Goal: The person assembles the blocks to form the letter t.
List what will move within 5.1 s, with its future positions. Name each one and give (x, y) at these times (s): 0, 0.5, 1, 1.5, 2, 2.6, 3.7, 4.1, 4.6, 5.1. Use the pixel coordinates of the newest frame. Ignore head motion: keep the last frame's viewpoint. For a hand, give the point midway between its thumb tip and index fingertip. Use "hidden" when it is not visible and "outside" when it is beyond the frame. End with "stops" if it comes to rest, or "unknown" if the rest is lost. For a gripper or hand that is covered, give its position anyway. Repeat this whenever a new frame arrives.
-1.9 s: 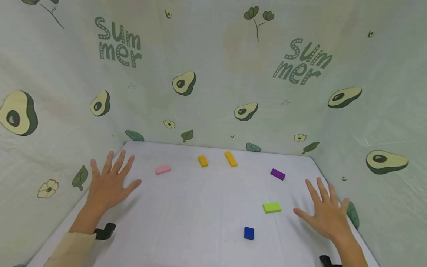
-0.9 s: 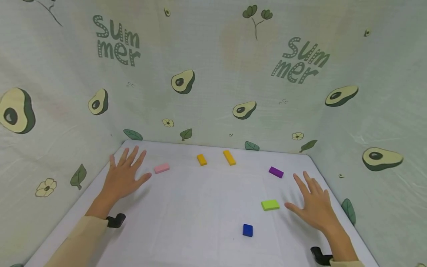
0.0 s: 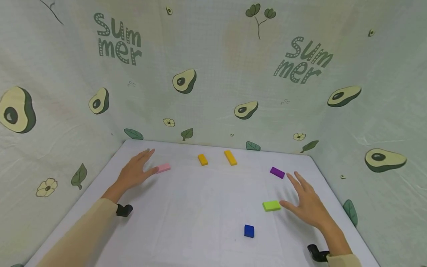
left hand: (154, 160) (159, 164) (162, 167) stops
right hand: (287, 190) (281, 192) (280, 192) (280, 192) (279, 193) (279, 193) (273, 200) (272, 203) (271, 206) (271, 208)

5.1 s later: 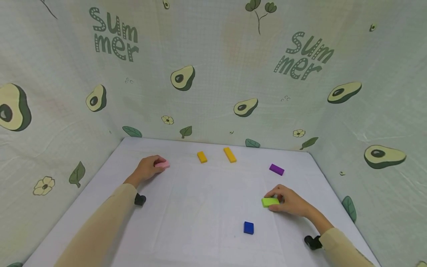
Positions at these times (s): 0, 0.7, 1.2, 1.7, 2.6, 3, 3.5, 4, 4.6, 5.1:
pink block: (162, 165) (163, 165) (165, 166) (173, 169) (196, 174) (205, 175) (211, 177) (214, 179) stops
left hand: (163, 166) (164, 166) (166, 167) (176, 169) (201, 176) (209, 177) (216, 179) (218, 181) stops

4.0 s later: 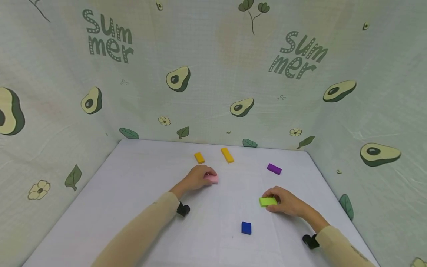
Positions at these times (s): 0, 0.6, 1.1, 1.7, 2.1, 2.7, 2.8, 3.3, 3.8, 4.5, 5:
lime green block: (268, 202) (268, 201) (268, 201) (266, 199) (258, 190) (246, 182) (243, 182) (235, 180) (230, 181) (227, 180) (226, 181)
right hand: (268, 206) (267, 206) (267, 206) (265, 203) (258, 194) (244, 186) (243, 186) (233, 184) (228, 184) (225, 184) (224, 184)

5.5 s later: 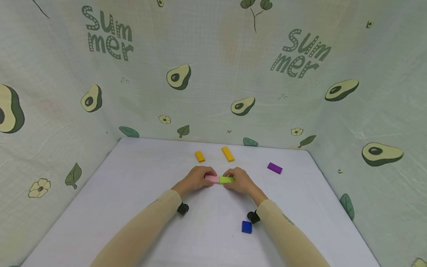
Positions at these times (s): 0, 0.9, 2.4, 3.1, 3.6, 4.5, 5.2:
short yellow block: (199, 156) (199, 156) (199, 156) (199, 156) (201, 157) (205, 161) (216, 167)
left hand: (216, 182) (216, 183) (214, 174) (201, 160) (202, 160) (206, 163) (217, 169)

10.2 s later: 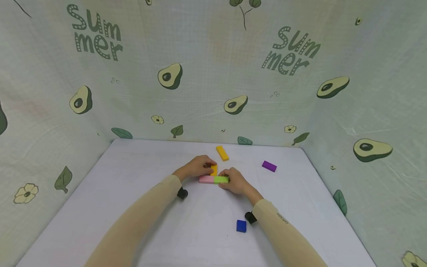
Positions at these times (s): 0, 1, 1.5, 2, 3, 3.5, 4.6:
long yellow block: (222, 153) (222, 153) (222, 153) (222, 153) (215, 153) (212, 152) (207, 154)
left hand: (216, 169) (221, 162) (225, 159) (224, 160) (218, 159) (215, 159) (209, 161)

